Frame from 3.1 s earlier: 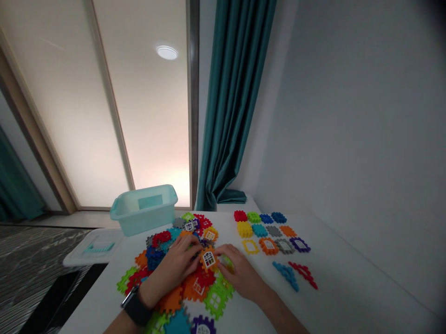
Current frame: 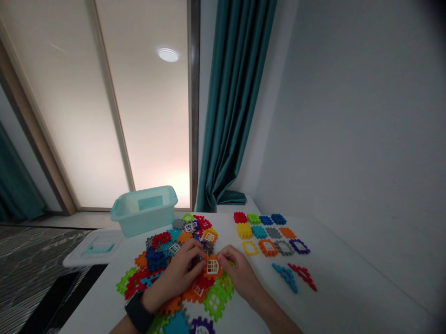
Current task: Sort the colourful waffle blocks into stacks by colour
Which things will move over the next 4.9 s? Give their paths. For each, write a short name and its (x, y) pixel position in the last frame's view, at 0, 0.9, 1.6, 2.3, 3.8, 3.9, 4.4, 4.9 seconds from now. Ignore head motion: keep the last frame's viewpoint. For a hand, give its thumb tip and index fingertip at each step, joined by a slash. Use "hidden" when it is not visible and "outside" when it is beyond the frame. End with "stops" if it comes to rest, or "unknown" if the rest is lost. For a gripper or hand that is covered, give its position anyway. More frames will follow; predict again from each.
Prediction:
orange waffle block with white window: (213, 266) (207, 260) (239, 249) (268, 243) (270, 242) (270, 242) stops
left hand: (204, 262)/(206, 265) (211, 277)/(201, 261) (231, 262)/(231, 249) (263, 254)/(259, 239) (266, 251)/(260, 239) (268, 253)/(260, 238) (268, 253)/(261, 242) (268, 254)/(260, 244)
right hand: (218, 254)/(220, 264) (218, 270)/(212, 265) (243, 259)/(238, 250) (274, 252)/(267, 239) (278, 250)/(270, 241) (278, 250)/(270, 242) (277, 251)/(269, 245) (277, 252)/(269, 247)

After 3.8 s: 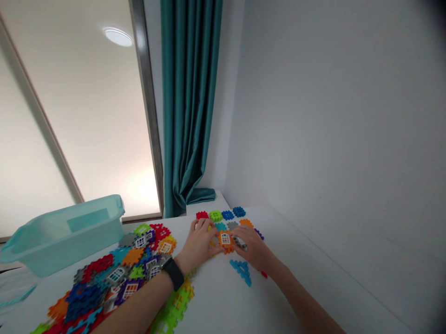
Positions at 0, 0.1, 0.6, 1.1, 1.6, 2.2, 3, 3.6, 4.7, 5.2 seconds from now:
solid orange waffle block: (133, 257) (133, 257) (133, 257) (133, 257) (133, 257) (133, 257) (133, 256) (136, 255) (160, 277) (161, 281)
left hand: (224, 248)/(218, 237) (225, 250)/(218, 236) (227, 250)/(220, 239) (226, 251)/(220, 242) (220, 249)/(214, 238) (170, 251)/(169, 249) (120, 272)/(129, 263) (123, 269)/(135, 256) (154, 297)/(154, 273) (158, 302)/(156, 278)
right hand: (235, 244)/(228, 237) (235, 244)/(228, 237) (235, 245)/(229, 240) (235, 246)/(229, 243) (235, 242)/(229, 238) (201, 248)/(195, 248) (169, 277)/(161, 277) (172, 278)/(161, 278) (169, 292)/(162, 263) (167, 297)/(160, 272)

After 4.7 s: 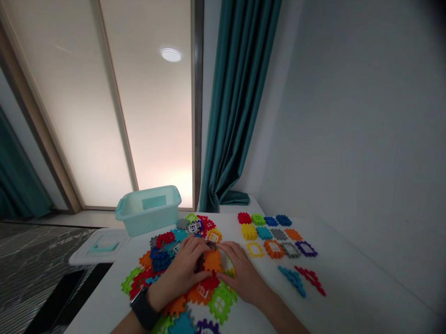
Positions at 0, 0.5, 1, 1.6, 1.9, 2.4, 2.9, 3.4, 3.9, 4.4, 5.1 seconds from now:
left hand: (212, 275)/(212, 256) (215, 281)/(214, 260) (211, 281)/(210, 257) (208, 277)/(208, 256) (209, 280)/(207, 259) (207, 271)/(206, 254) (212, 277)/(210, 255) (213, 270)/(206, 252) (211, 282)/(214, 255) (212, 272)/(208, 250) (205, 267)/(208, 255)
right hand: (222, 276)/(215, 249) (221, 280)/(215, 256) (221, 281)/(215, 258) (221, 277)/(215, 255) (220, 275)/(214, 253) (222, 270)/(217, 254) (223, 256)/(219, 253) (218, 261)/(217, 249) (222, 260)/(214, 256) (222, 268)/(215, 257) (226, 265)/(221, 260)

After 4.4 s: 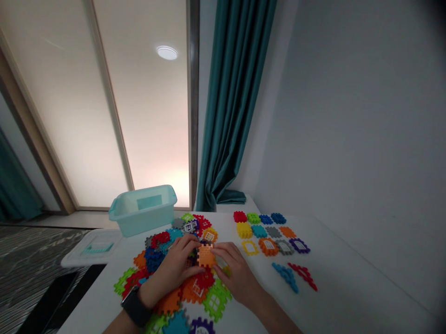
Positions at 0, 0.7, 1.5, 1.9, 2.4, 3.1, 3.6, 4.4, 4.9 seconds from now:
solid orange waffle block: (206, 256) (212, 256) (262, 240) (288, 229) (289, 229) (289, 230) (288, 230) stops
left hand: (207, 270)/(203, 249) (200, 266)/(203, 254) (245, 247)/(248, 235) (258, 243)/(264, 237) (262, 248)/(269, 244) (264, 249)/(271, 247) (243, 245)/(244, 242) (179, 241)/(182, 240) (168, 237)/(170, 239)
right hand: (217, 266)/(210, 256) (221, 264)/(216, 258) (270, 249)/(262, 242) (293, 234)/(286, 228) (297, 234)/(289, 230) (299, 236)/(291, 230) (277, 232)/(270, 229) (211, 241)/(206, 241) (207, 243)/(201, 243)

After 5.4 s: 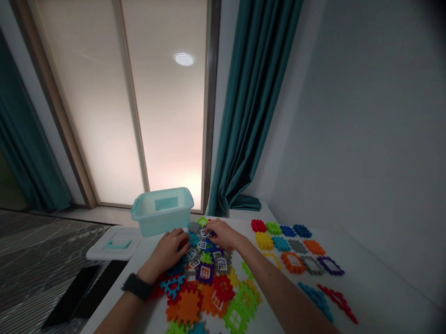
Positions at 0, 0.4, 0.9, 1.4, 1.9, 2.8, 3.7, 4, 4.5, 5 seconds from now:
grey waffle block with white window: (206, 232) (210, 235) (221, 267) (224, 271) (226, 266) (220, 273) (217, 263) (216, 265) (220, 262) (220, 260)
left hand: (188, 244)/(189, 246) (192, 247)/(195, 243) (218, 282)/(217, 263) (222, 288)/(221, 267) (216, 274)/(218, 267) (210, 265)/(217, 262) (208, 259)/(210, 261) (208, 257)/(210, 260) (211, 268)/(214, 258) (212, 273)/(214, 258)
right hand: (212, 239)/(205, 236) (217, 242)/(210, 235) (234, 282)/(220, 266) (230, 268)/(225, 262) (232, 262)/(231, 261) (230, 283)/(220, 271) (232, 277)/(223, 268) (233, 279)/(222, 268) (234, 275)/(224, 267) (232, 270)/(225, 268)

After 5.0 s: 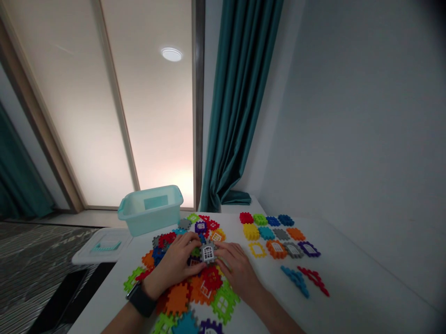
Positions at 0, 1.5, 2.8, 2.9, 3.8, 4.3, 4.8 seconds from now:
grey waffle block with white window: (208, 252) (215, 259) (248, 250) (255, 249) (292, 246) stops
left hand: (201, 265)/(202, 250) (211, 263)/(212, 258) (246, 263)/(245, 250) (254, 262)/(252, 248) (297, 256)/(286, 242) (296, 261)/(286, 247) (295, 259)/(285, 246)
right hand: (219, 260)/(213, 259) (221, 259)/(218, 263) (260, 259)/(252, 252) (267, 256)/(257, 249) (305, 255)/(295, 248) stops

